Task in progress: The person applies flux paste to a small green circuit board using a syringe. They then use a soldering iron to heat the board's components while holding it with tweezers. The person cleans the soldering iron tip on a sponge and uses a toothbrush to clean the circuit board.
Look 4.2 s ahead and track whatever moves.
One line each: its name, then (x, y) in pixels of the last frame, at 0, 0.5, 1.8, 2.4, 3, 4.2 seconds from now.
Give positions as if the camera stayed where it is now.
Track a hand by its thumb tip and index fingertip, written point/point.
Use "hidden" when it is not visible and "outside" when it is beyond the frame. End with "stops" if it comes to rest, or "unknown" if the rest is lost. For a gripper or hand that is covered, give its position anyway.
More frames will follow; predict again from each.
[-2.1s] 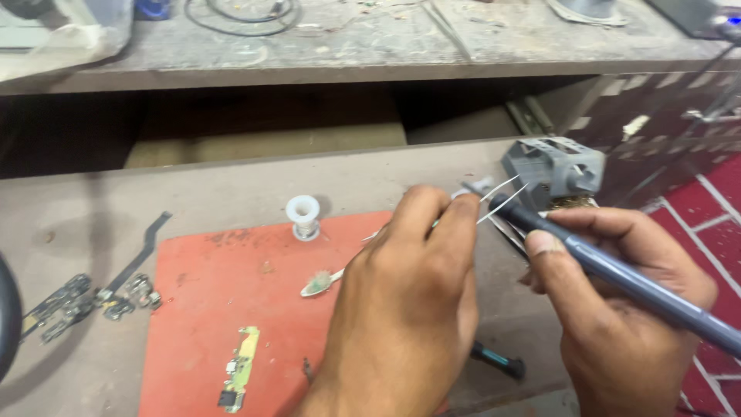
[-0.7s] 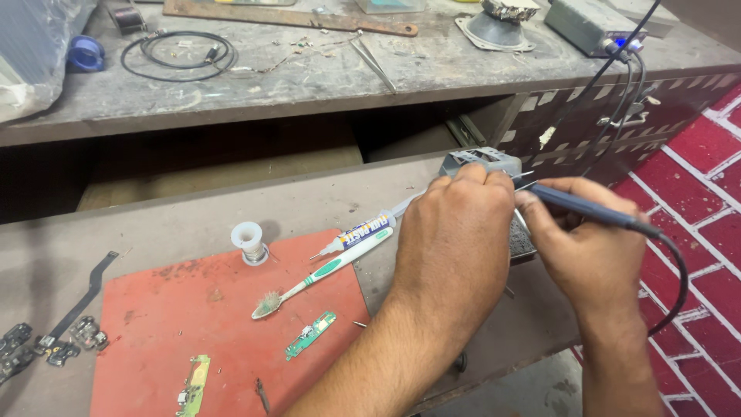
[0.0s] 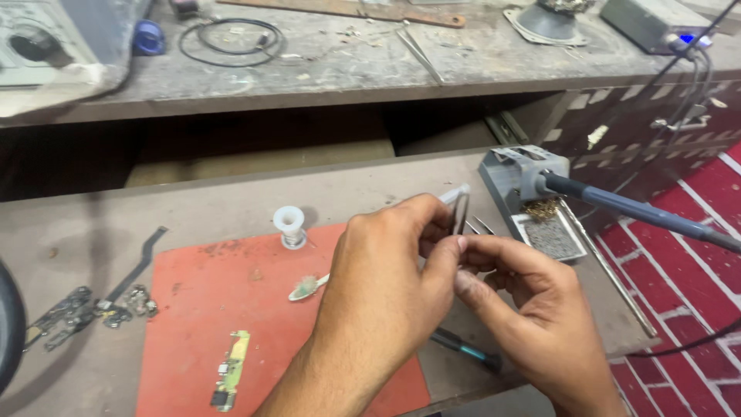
silver tweezers: (460, 217) (414, 282) (380, 265) stops
flux paste syringe: (449, 196) (449, 196) (426, 189) (432, 215) (448, 265) (446, 296)
left hand: (453, 240)/(448, 226) (310, 231)/(316, 203) (382, 225)/(382, 214) (384, 256)/(388, 243) (337, 330)/(341, 295) (334, 332)/(332, 329)
right hand: (461, 283)/(454, 247) (440, 289)/(432, 265) (450, 197)/(547, 138) (436, 223)/(511, 153) (444, 274)/(534, 205) (436, 305)/(540, 250)

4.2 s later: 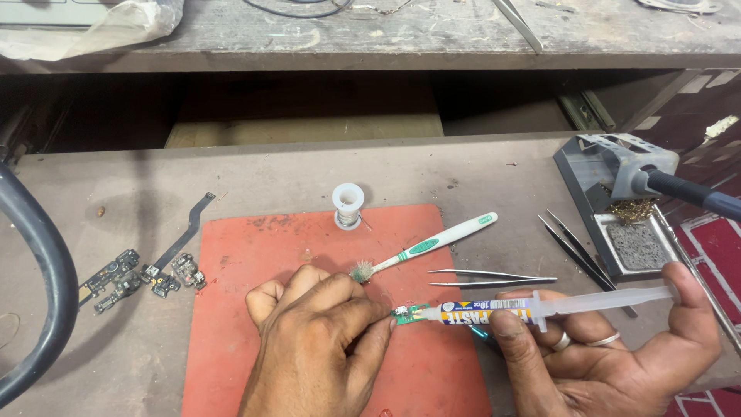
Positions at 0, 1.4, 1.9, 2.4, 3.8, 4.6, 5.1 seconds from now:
flux paste syringe: (533, 309) (532, 313) (540, 313) (537, 312) (538, 317) (549, 318) (525, 347)
right hand: (508, 312)/(665, 269) (511, 318)/(662, 281) (520, 316)/(669, 285) (516, 317)/(663, 287) (517, 319)/(667, 290) (527, 316)/(705, 290) (487, 334)/(507, 318)

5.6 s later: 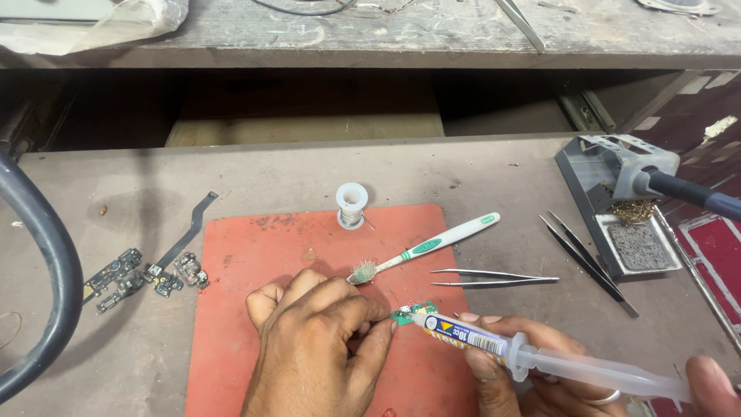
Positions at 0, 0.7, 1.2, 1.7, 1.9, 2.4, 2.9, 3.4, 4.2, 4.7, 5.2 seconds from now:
blue-grey soldering iron: (699, 196) (699, 196) (699, 196) (699, 196) (699, 196) (699, 196) (699, 196) (699, 196) outside outside (690, 279)
flux paste syringe: (516, 354) (517, 363) (523, 368) (552, 359) (570, 304) (503, 202) (471, 209) (466, 217) (459, 224) stops
small green circuit board: (411, 313) (411, 314) (412, 313) (412, 313) (414, 315) (433, 326) stops
left hand: (389, 331)/(380, 329) (388, 331)/(380, 329) (388, 329)/(381, 330) (389, 329)/(380, 330) (390, 331)/(380, 334) (410, 267)/(452, 222) (415, 278)/(436, 244) (418, 286)/(441, 244) (635, 253)/(639, 239) (602, 311)/(623, 282) (593, 315)/(617, 280)
right hand: (482, 338)/(500, 328) (482, 346)/(503, 334) (484, 347)/(508, 335) (513, 338)/(530, 326) (549, 311)/(720, 295) (514, 208)/(596, 148) (472, 218)/(552, 155) (556, 231)/(570, 238) outside outside (699, 247)/(714, 228)

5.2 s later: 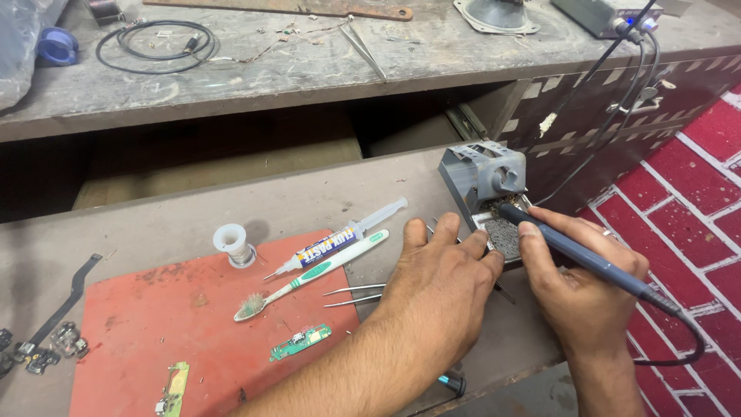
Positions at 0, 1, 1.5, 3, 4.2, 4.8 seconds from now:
left hand: (464, 300)/(482, 264) (464, 291)/(485, 266) (464, 298)/(489, 263) (463, 301)/(486, 262) (467, 304)/(491, 261) (467, 299)/(495, 254)

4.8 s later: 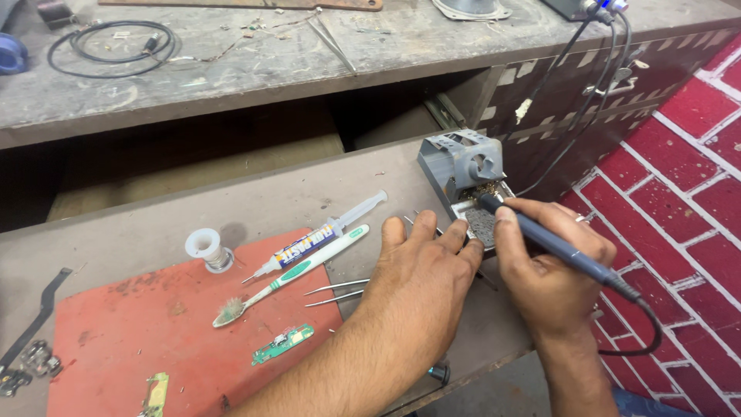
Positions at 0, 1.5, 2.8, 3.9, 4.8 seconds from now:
blue-grey soldering iron: (551, 242) (686, 247) (557, 187) (566, 187) (566, 187)
left hand: (444, 291)/(469, 245) (565, 176)/(605, 153) (490, 170)/(506, 166) (639, 25)/(649, 10) outside
right hand: (506, 210)/(510, 200) (628, 196)/(634, 193) (502, 202)/(560, 161) outside (634, 0)/(638, 3)

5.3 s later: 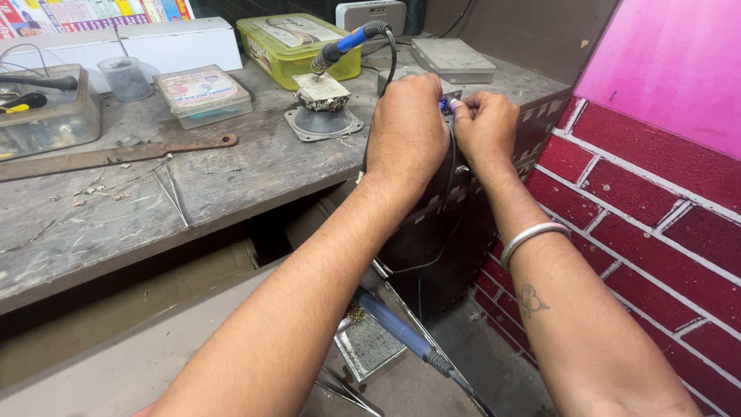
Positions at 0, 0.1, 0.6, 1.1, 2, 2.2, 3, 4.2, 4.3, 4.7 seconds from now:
left hand: (433, 102)/(434, 102) (433, 101)/(436, 102) (431, 106)/(435, 104) (432, 108)/(437, 103) (431, 110)/(436, 106) (430, 111)/(437, 106) (430, 110)/(436, 108) (439, 131)/(440, 129) (436, 131)/(438, 133) (427, 133)/(436, 130)

